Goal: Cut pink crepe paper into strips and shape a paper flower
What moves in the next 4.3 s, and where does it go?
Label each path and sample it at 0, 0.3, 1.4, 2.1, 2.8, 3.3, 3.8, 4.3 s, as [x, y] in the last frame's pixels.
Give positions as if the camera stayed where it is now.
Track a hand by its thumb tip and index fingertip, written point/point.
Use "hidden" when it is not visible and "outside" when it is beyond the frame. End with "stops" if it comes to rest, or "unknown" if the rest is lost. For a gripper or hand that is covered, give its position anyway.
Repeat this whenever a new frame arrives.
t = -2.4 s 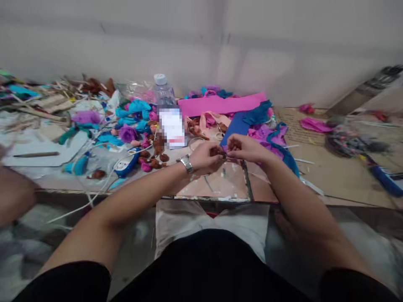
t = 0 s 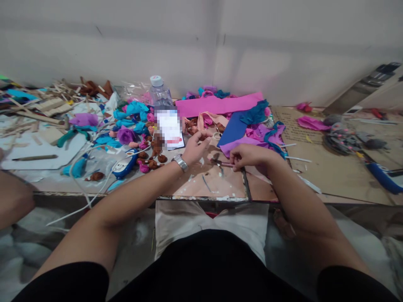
pink crepe paper sheet: [219, 104] [219, 104] [225, 86] [239, 165] [222, 170] [213, 175] [209, 180] [209, 180]
left hand: [213, 138]/[211, 137] [212, 138]/[212, 140] [223, 148]/[214, 159] [206, 129]/[217, 137] [212, 139]/[212, 136] [219, 143]/[213, 128] [212, 139]/[206, 140] [216, 137]/[209, 147]
right hand: [234, 172]/[233, 165] [232, 168]/[234, 164] [231, 97]/[230, 88] [234, 131]/[236, 141] [222, 146]/[222, 140] [222, 152]/[226, 138] [214, 163]/[207, 144] [214, 163]/[210, 148]

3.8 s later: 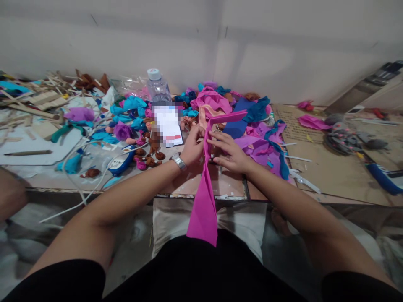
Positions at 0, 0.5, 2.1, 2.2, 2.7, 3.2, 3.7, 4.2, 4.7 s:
pink crepe paper sheet: [207, 178] [206, 178] [203, 167] [204, 163] [269, 128] [222, 151] [223, 149] [215, 151] [212, 153]
left hand: [211, 137]/[205, 137] [215, 134]/[207, 145] [200, 123]/[199, 128] [199, 122]/[199, 128] [199, 122]/[199, 130] [194, 117]/[208, 121] [205, 133]/[205, 124] [198, 129]/[192, 110] [197, 129]/[201, 119]
right hand: [213, 161]/[206, 141] [213, 161]/[209, 146] [227, 140]/[225, 140] [231, 137]/[229, 135] [296, 87]/[298, 62] [195, 139]/[186, 128] [221, 110]/[224, 97] [228, 123]/[228, 113] unknown

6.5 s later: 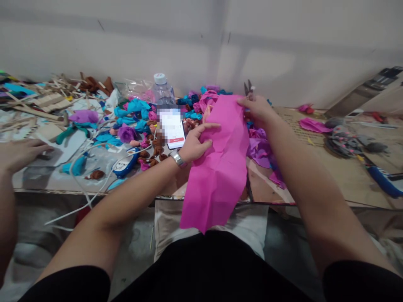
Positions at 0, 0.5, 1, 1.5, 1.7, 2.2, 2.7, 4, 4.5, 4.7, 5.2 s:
pink crepe paper sheet: [222, 158] [225, 127] [219, 136] [218, 137] [218, 134] [222, 130] [217, 127] [215, 118] stops
small pink-handled snips: [249, 91] [252, 53] [237, 113] [238, 114] [237, 109] [246, 101] [243, 118] [239, 148] [240, 153] [239, 157] [237, 180]
left hand: [209, 143]/[219, 126] [214, 143]/[210, 128] [207, 141]/[208, 129] [206, 144]/[206, 127] [204, 143]/[205, 126] [212, 149]/[213, 130] [201, 137]/[204, 125] [210, 138]/[207, 123] [212, 136]/[207, 121] [210, 135]/[207, 121] [209, 134]/[207, 123]
right hand: [233, 100]/[244, 102] [234, 69]/[242, 68] [230, 117]/[235, 115] [227, 123]/[235, 119] [227, 117]/[234, 113] [232, 106]/[241, 107] [230, 123]/[242, 120] [237, 134]/[231, 143] [241, 141]/[233, 151] [237, 147]/[230, 159] [226, 177]/[215, 176]

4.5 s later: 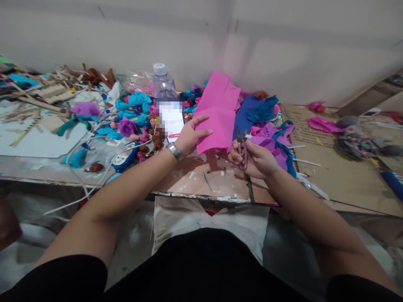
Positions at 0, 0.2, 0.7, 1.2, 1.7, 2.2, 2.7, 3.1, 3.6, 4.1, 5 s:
small pink-handled snips: [242, 151] [240, 155] [237, 179] [233, 177] [229, 176] [226, 169] [226, 180] [228, 177] [228, 183] [229, 181] [227, 175]
left hand: [213, 132]/[209, 117] [212, 131]/[209, 116] [211, 130]/[209, 119] [211, 129]/[209, 118] [210, 128]/[209, 117] [209, 130]/[208, 118] [212, 135]/[211, 123] [213, 136]/[212, 124] [213, 136]/[212, 124] stops
right hand: [244, 138]/[235, 148] [239, 144]/[231, 157] [226, 175]/[215, 174] [224, 176]/[213, 174] [223, 172]/[222, 173] [231, 177]/[215, 173] [229, 182]/[219, 179] [231, 178]/[220, 174] [231, 183]/[220, 180] [232, 180]/[220, 177] [228, 174]/[221, 172]

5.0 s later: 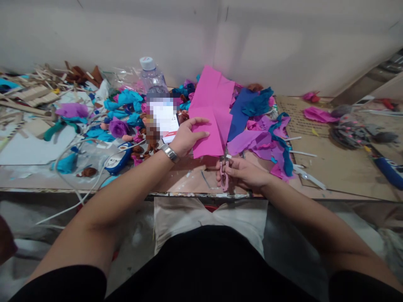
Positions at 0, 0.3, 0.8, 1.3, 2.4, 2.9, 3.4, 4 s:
pink crepe paper sheet: [210, 111] [210, 111] [210, 111] [211, 111] [214, 111] [217, 109] [219, 107] hidden
small pink-handled snips: [225, 171] [225, 171] [225, 172] [225, 172] [230, 175] [226, 150] [229, 157] [223, 181]
left hand: [210, 135]/[209, 123] [210, 135]/[209, 123] [210, 135]/[209, 122] [210, 134]/[208, 122] [219, 159]/[215, 147] unknown
right hand: [225, 171]/[219, 169] [225, 170]/[219, 170] [226, 172]/[220, 171] [226, 171]/[220, 170] [229, 171]/[222, 171] [228, 146]/[217, 146] [227, 156]/[221, 156] [220, 178]/[214, 178]

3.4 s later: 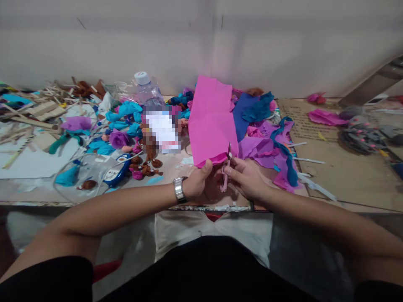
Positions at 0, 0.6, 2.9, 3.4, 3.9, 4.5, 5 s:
pink crepe paper sheet: [212, 119] hidden [209, 118] [218, 116] [214, 100] [214, 109] [211, 111]
small pink-handled snips: [226, 170] [220, 195] [202, 90] [228, 60] [205, 59] [205, 99] [226, 106]
right hand: [222, 169]/[218, 168] [217, 192]/[212, 191] [205, 95]/[203, 86] [229, 68]/[235, 64] [207, 65]/[213, 40] [205, 105]/[202, 92] [216, 111]/[218, 110]

